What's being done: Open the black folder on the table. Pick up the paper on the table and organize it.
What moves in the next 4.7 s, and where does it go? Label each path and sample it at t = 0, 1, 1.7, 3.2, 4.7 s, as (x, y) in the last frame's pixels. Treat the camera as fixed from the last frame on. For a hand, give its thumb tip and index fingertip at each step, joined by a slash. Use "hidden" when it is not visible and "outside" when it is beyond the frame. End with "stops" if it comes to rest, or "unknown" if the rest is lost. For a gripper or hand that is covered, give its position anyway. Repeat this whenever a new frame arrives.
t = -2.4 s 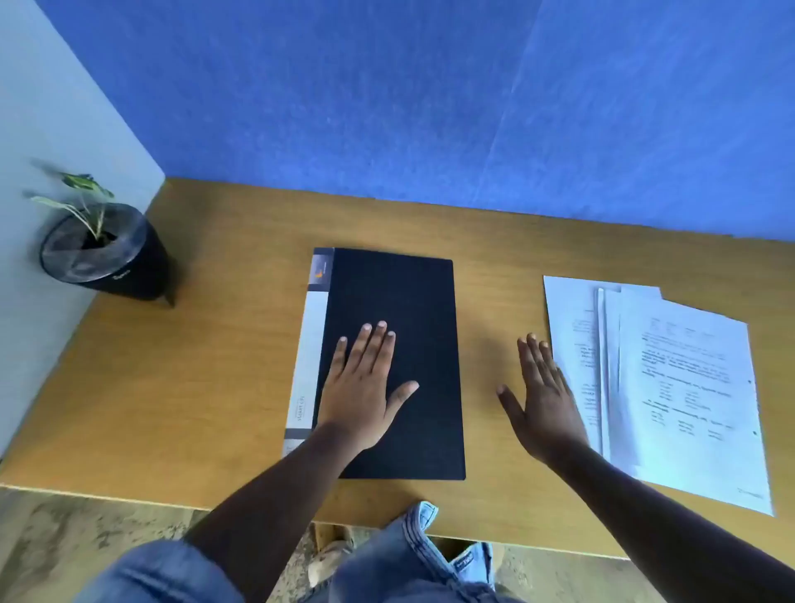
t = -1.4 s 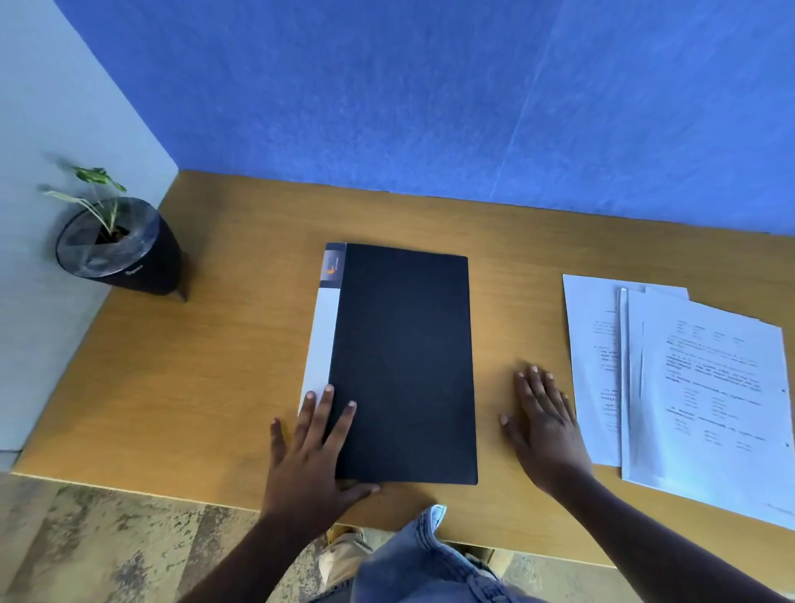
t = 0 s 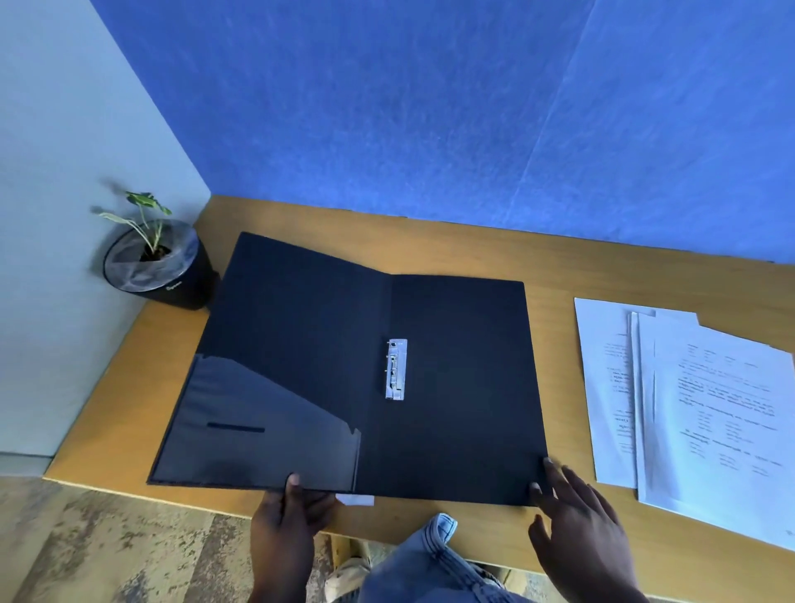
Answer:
stack of printed white papers: (696, 410) (696, 410) (696, 410) (650, 386) (642, 381)
left hand: (294, 475)/(316, 483) (398, 398)/(370, 392) (402, 305)/(390, 326) (630, 392)/(570, 362) (582, 383)/(590, 361)
right hand: (538, 554)/(534, 514) (541, 549)/(534, 514) (542, 561)/(533, 514) (706, 415)/(720, 391) (707, 405)/(685, 400)

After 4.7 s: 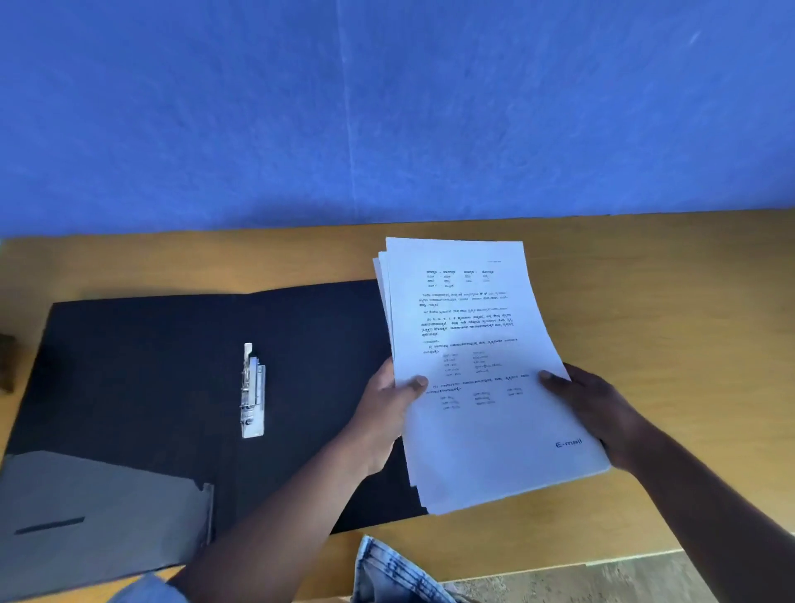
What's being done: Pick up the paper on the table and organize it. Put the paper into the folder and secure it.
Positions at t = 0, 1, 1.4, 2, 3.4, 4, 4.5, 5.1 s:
stack of printed white papers: (478, 367) (283, 342) (305, 343) (307, 344) (320, 396) stops
left hand: (426, 381)/(431, 356) (208, 290)/(213, 339) (237, 296)/(245, 283) (269, 348)/(265, 328) (255, 432)/(255, 438) (252, 431)/(240, 441) (387, 490)/(389, 447) (391, 489)/(398, 452)
right hand: (539, 377)/(525, 374) (368, 342)/(355, 304) (367, 344)/(361, 309) (370, 371)/(352, 352) (388, 357)/(376, 348) (388, 366)/(383, 342) (387, 313)/(370, 297) (397, 306)/(390, 284)

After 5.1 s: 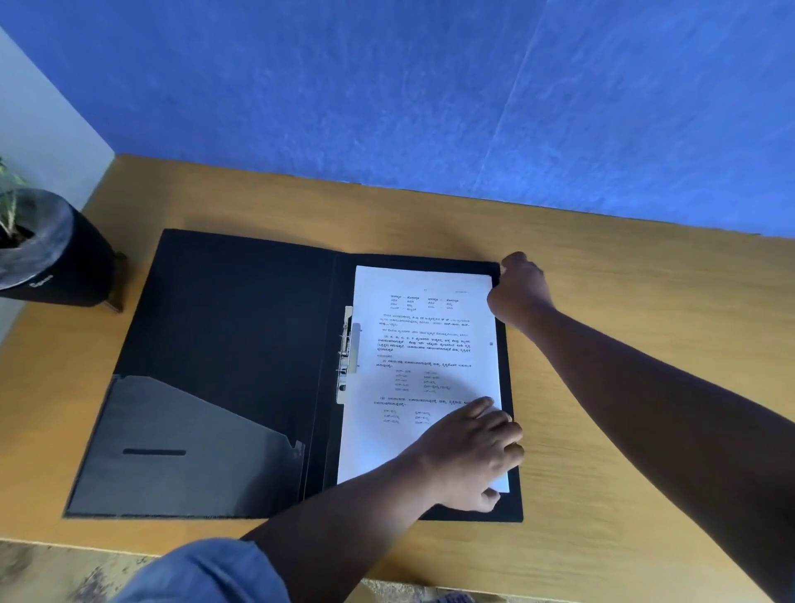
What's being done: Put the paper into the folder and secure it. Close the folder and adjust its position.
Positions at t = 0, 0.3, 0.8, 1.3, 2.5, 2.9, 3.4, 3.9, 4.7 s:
black folder: (311, 379) (311, 379) (311, 379) (311, 379) (321, 379) (322, 378) (325, 380) stops
left hand: (485, 490)/(494, 452) (490, 491)/(494, 450) (373, 501)/(394, 427) (381, 477)/(377, 412) (332, 356)/(343, 354) (345, 361)/(340, 370) (347, 397)/(307, 393) (344, 399)/(308, 393) (136, 398)/(86, 382)
right hand: (513, 296)/(505, 271) (506, 295)/(501, 270) (402, 278)/(374, 254) (412, 275)/(406, 235) (496, 363)/(493, 339) (496, 365)/(494, 339) (495, 369)/(494, 339) (494, 369)/(493, 337) (474, 503)/(455, 464)

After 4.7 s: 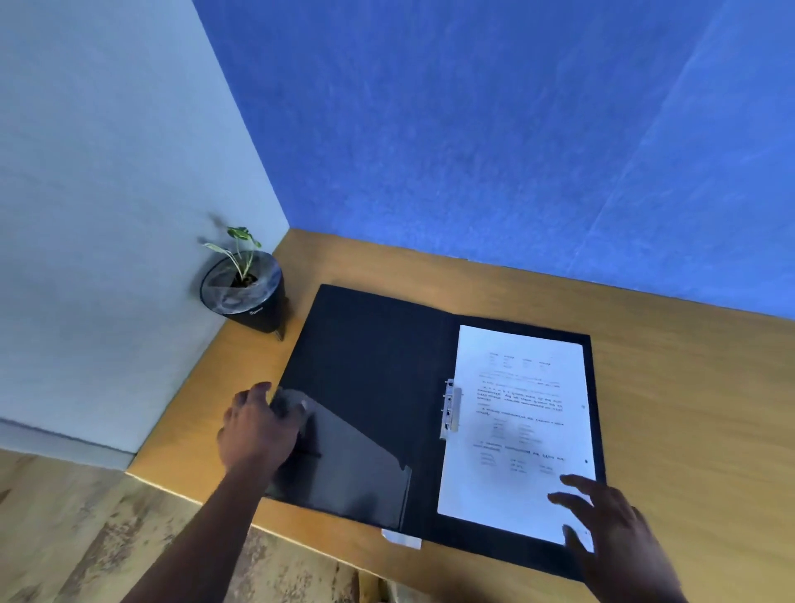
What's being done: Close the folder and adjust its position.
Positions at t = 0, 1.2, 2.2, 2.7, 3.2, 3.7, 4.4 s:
black folder: (429, 416) (541, 430) (529, 441) (473, 380) (423, 358) (419, 361) (403, 340)
left hand: (299, 404)/(266, 386) (572, 443)/(543, 428) (476, 427)/(475, 432) (413, 378)/(405, 371) (375, 350)/(365, 349) (404, 394)/(383, 364) (387, 380)/(368, 348)
right hand: (567, 556)/(549, 513) (626, 506)/(632, 468) (616, 497)/(608, 479) (560, 393)/(552, 387) (497, 359)/(490, 357) (477, 414)/(489, 381) (446, 398)/(463, 360)

